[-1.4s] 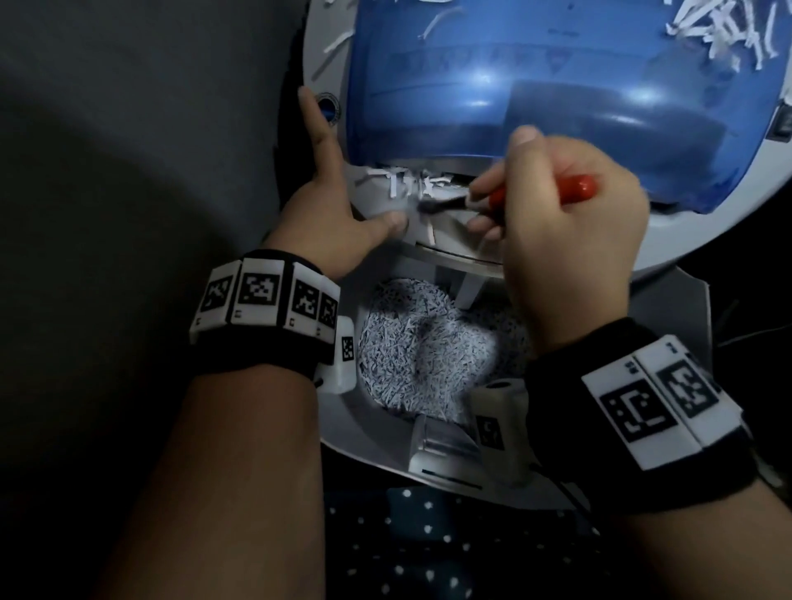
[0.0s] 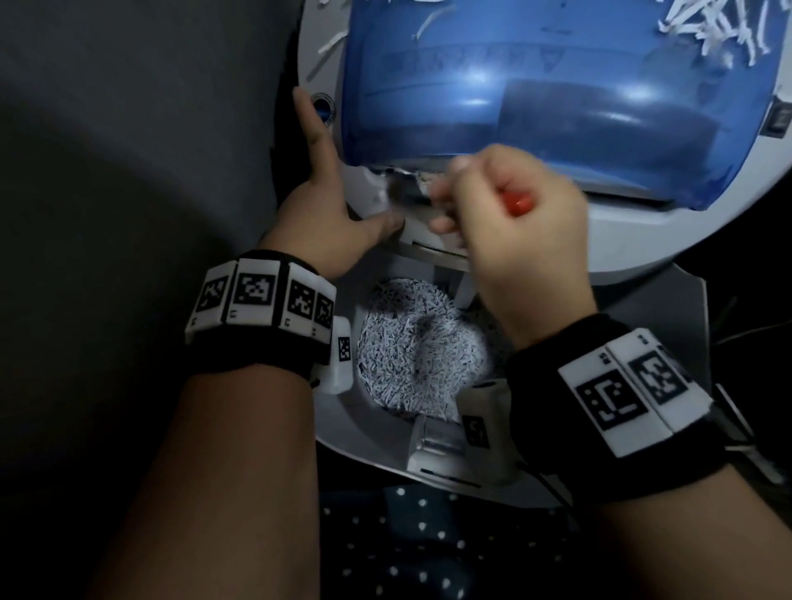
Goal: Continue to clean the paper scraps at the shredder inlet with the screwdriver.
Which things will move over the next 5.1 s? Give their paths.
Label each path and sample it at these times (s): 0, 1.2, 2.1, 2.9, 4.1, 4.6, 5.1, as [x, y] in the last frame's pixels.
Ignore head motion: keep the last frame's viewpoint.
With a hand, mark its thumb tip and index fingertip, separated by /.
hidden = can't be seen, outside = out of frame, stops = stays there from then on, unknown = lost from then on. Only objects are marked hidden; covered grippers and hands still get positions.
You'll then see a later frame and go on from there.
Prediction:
red-handled brush: [510, 202] [485, 202] [459, 216] [457, 213] [645, 192] [514, 221] [533, 203]
clump of white paper scraps: [402, 174] [384, 181] hidden hidden [477, 184] [453, 185] [420, 176]
right hand: [454, 158]/[439, 201] [440, 151]/[427, 191] [425, 174]/[412, 191] [423, 176]/[408, 194] [721, 95]/[630, 172] [534, 169]/[505, 208] [576, 136]/[545, 194]

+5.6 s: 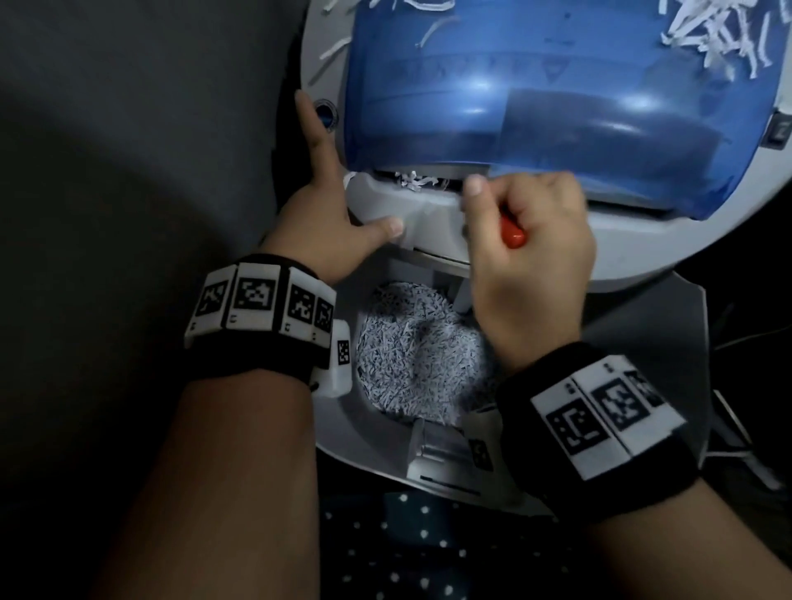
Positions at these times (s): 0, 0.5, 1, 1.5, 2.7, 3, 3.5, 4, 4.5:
red-handled brush: [509, 230] [492, 203] [529, 192] [472, 225] [569, 243] [541, 225] [588, 209] [497, 216] [503, 204]
clump of white paper scraps: [418, 181] [394, 184] [409, 182] [368, 182] [457, 185] [457, 185] [420, 182] [386, 180] [395, 187]
left hand: [391, 214]/[294, 97] [392, 225]/[291, 100] [392, 227]/[295, 95] [393, 217]/[292, 89] [401, 200]/[300, 89] [401, 200]/[298, 89] [402, 199]/[298, 88] [405, 228]/[299, 94] [401, 232]/[297, 93]
right hand: [486, 176]/[469, 220] [514, 129]/[467, 187] [514, 130]/[485, 200] [440, 169]/[435, 209] [543, 188]/[531, 208] [503, 160]/[477, 199] [568, 143]/[511, 196] [467, 149]/[435, 198] [477, 145]/[452, 214]

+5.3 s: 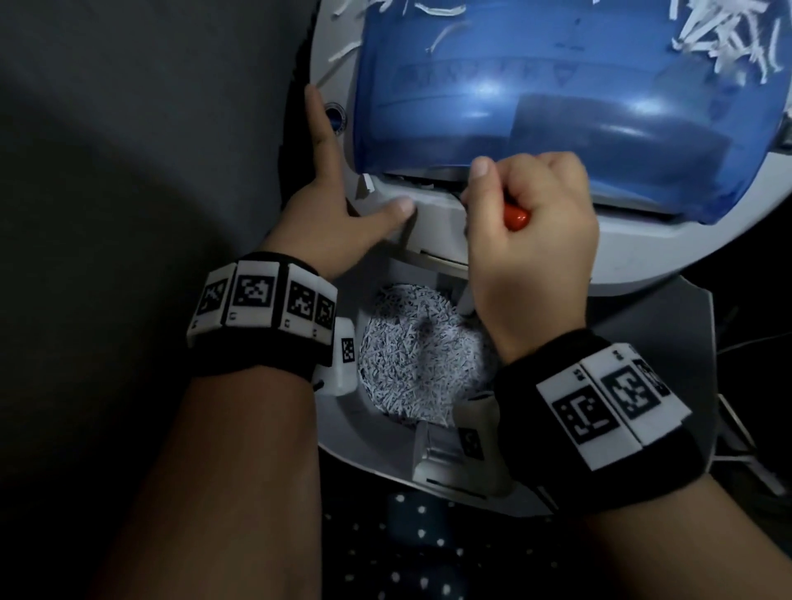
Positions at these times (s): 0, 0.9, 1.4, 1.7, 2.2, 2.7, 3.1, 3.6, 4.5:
red-handled brush: [511, 215] [523, 218] [480, 213] [474, 215] [456, 222] [487, 212] [503, 212] [501, 226] [464, 230]
left hand: [403, 197]/[305, 92] [393, 172]/[293, 76] [391, 213]/[300, 76] [388, 213]/[301, 81] [383, 215]/[301, 81] [392, 204]/[294, 79] [382, 161]/[295, 62] [372, 161]/[301, 72] [337, 195]/[306, 74]
right hand: [491, 165]/[478, 215] [499, 161]/[484, 212] [456, 154]/[448, 205] [441, 152]/[432, 198] [424, 170]/[418, 206] [458, 162]/[447, 201] [482, 161]/[467, 201] [475, 169]/[456, 212] [443, 177]/[434, 209]

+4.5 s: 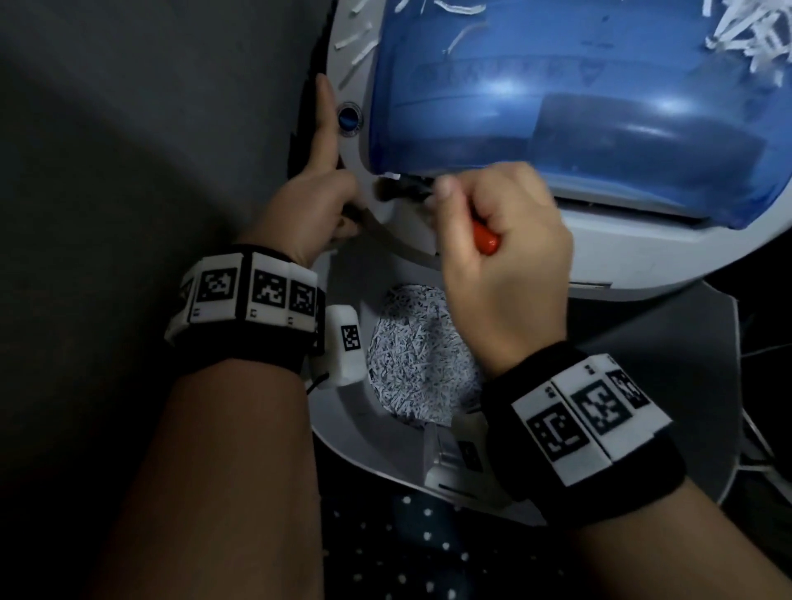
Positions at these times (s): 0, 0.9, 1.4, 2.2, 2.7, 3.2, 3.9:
red-handled brush: [480, 236] [497, 224] [500, 236] [535, 223] [468, 230] [498, 193] [524, 238]
left hand: [352, 199]/[323, 78] [356, 164]/[319, 71] [363, 143]/[315, 73] [366, 141]/[319, 67] [358, 149]/[321, 78] [367, 175]/[322, 79] [377, 177]/[324, 82]
right hand: [460, 183]/[450, 215] [475, 170]/[461, 208] [471, 169]/[450, 214] [520, 162]/[501, 208] [430, 189]/[426, 207] [520, 140]/[492, 182] [501, 174]/[471, 205]

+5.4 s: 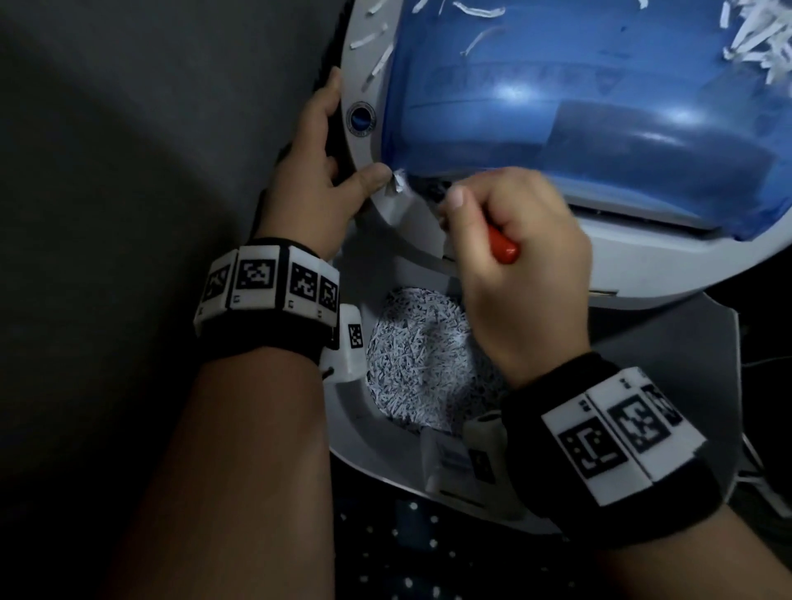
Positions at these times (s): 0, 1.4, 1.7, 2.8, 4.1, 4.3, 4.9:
red-handled brush: [495, 241] [525, 250] [483, 236] [543, 247] [523, 235] [485, 245] [549, 243]
translucent blue shredder cover: [605, 104] [607, 91] [604, 71] [601, 71] [601, 75] [601, 85] [601, 97]
left hand: [392, 167]/[342, 73] [420, 161]/[323, 76] [400, 133]/[328, 74] [404, 135]/[337, 70] [407, 145]/[333, 69] [407, 158]/[333, 75] [408, 182]/[339, 75]
right hand: [474, 189]/[461, 213] [500, 189]/[476, 228] [514, 191]/[487, 233] [526, 183]/[513, 234] [505, 186]/[497, 219] [465, 201]/[457, 219] [531, 188]/[508, 213]

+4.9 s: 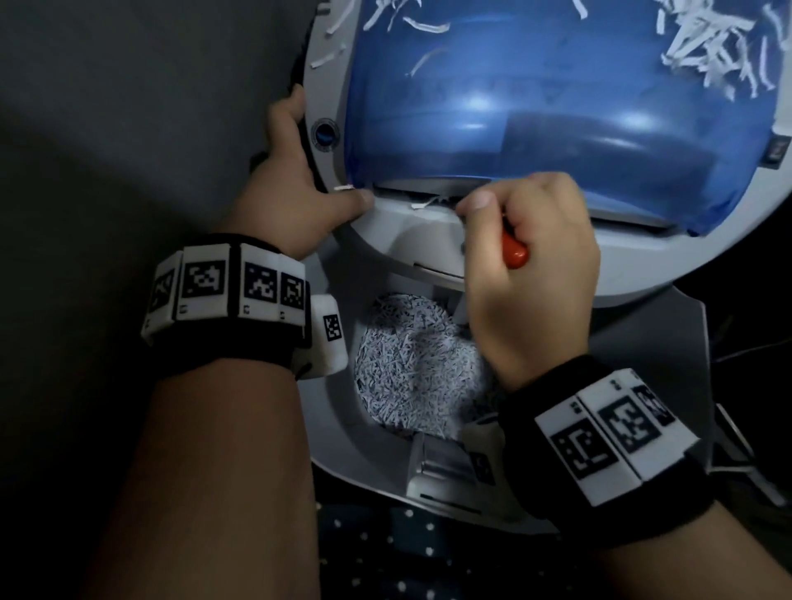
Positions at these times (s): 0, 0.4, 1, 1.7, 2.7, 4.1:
red-handled brush: [510, 247] [546, 242] [729, 254] [490, 261] [451, 250] [469, 237]
left hand: [376, 194]/[306, 93] [385, 195]/[300, 102] [368, 186]/[285, 99] [367, 194]/[314, 146] [317, 167]/[295, 136] [346, 188]/[298, 141]
right hand: [488, 195]/[470, 220] [524, 188]/[501, 223] [725, 182]/[659, 209] [470, 218]/[459, 239] [422, 206]/[407, 227] [435, 176]/[417, 217]

